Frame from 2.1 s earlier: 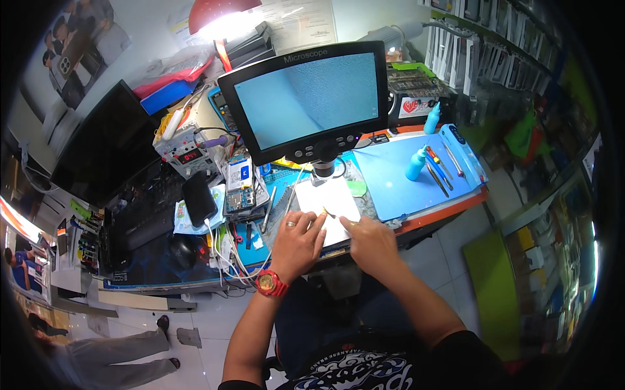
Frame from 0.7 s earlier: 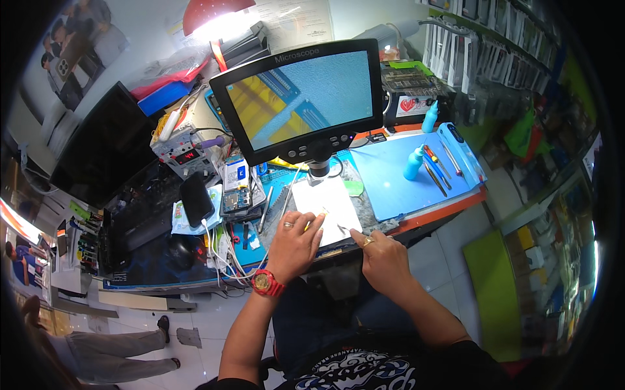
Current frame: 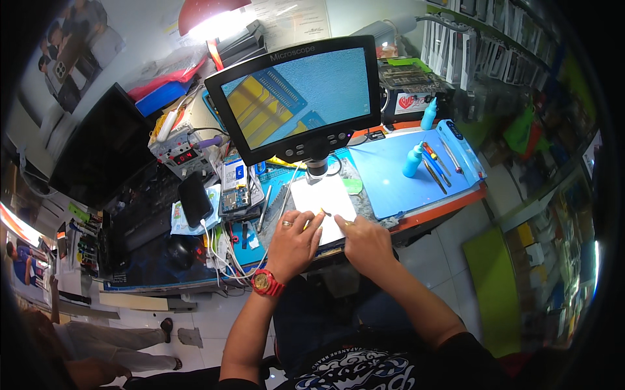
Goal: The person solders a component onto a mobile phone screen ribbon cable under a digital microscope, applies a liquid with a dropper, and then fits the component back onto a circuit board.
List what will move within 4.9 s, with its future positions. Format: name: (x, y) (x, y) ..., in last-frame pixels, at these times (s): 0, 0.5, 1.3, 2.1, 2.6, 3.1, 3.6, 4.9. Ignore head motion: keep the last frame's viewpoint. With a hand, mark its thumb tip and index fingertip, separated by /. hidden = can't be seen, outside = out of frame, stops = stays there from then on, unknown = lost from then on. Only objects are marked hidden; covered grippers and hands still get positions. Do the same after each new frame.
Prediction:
white and red toothbrush: (339, 219) (358, 229) (356, 232) (336, 212) (344, 223) (353, 229) (358, 230) (353, 229)
right hand: (350, 234)/(337, 217) (369, 245)/(354, 228) (368, 247)/(352, 230) (347, 228)/(334, 210) (353, 236)/(339, 219) (364, 244)/(349, 225) (369, 245)/(353, 227) (364, 245)/(348, 227)

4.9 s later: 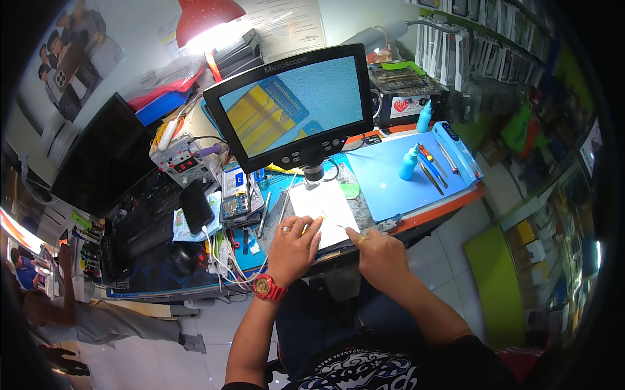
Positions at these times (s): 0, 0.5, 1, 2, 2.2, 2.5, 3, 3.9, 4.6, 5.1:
white and red toothbrush: (353, 232) (358, 238) (352, 238) (333, 212) (353, 232) (333, 214) (341, 221) (348, 228) (371, 242) (383, 262)
right hand: (364, 248)/(348, 231) (369, 253)/(353, 236) (363, 251)/(347, 236) (343, 224)/(330, 210) (368, 249)/(352, 232) (344, 226)/(331, 212) (354, 235)/(339, 218) (363, 243)/(348, 226) (386, 257)/(373, 240) (395, 271)/(387, 256)

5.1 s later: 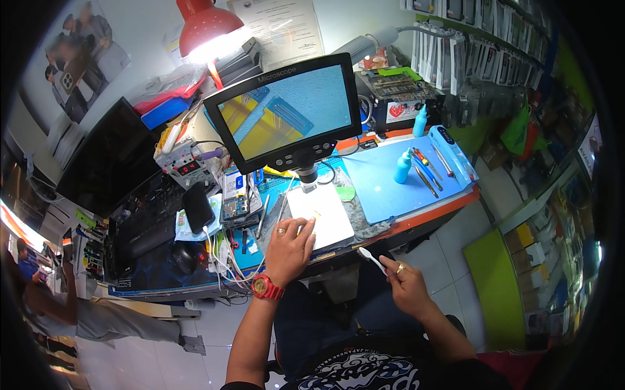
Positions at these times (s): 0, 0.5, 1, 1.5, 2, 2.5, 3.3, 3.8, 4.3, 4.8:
white and red toothbrush: (377, 263) (374, 266) (386, 209) (380, 191) stops
opened phone with exposed circuit board: (235, 198) (235, 198) (235, 198) (235, 198) (240, 186) (253, 167) (244, 192) (239, 188) (237, 187) (240, 202)
left hand: (313, 237)/(313, 221) (313, 238)/(312, 222) (309, 237)/(311, 221) (315, 234)/(313, 215) (252, 180)/(220, 179) (255, 179)/(230, 172) (250, 183)/(229, 187) (247, 181)/(225, 186) (247, 183)/(224, 185) (251, 211)/(223, 190)
right hand: (389, 272)/(381, 257) (387, 276)/(379, 261) (400, 225)/(400, 221) (385, 221)/(389, 207) (392, 276)/(393, 266) (392, 274)/(391, 264) (384, 284)/(386, 275) (384, 285)/(386, 275) (384, 284)/(386, 275) (366, 286)/(365, 277)

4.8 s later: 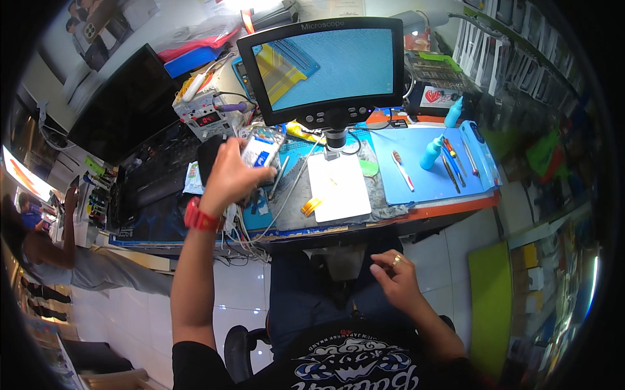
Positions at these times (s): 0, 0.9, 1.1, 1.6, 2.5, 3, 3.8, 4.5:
opened phone with exposed circuit board: (257, 159) (339, 198) (341, 199) (342, 204) stops
left hand: (268, 170)/(241, 145) (327, 193)/(326, 184) (328, 195)/(325, 185) (329, 197)/(325, 187) stops
right hand: (372, 268)/(373, 259) (348, 181)/(346, 179) (350, 181)/(348, 176) (348, 187)/(354, 175) (350, 192)/(357, 177) stops

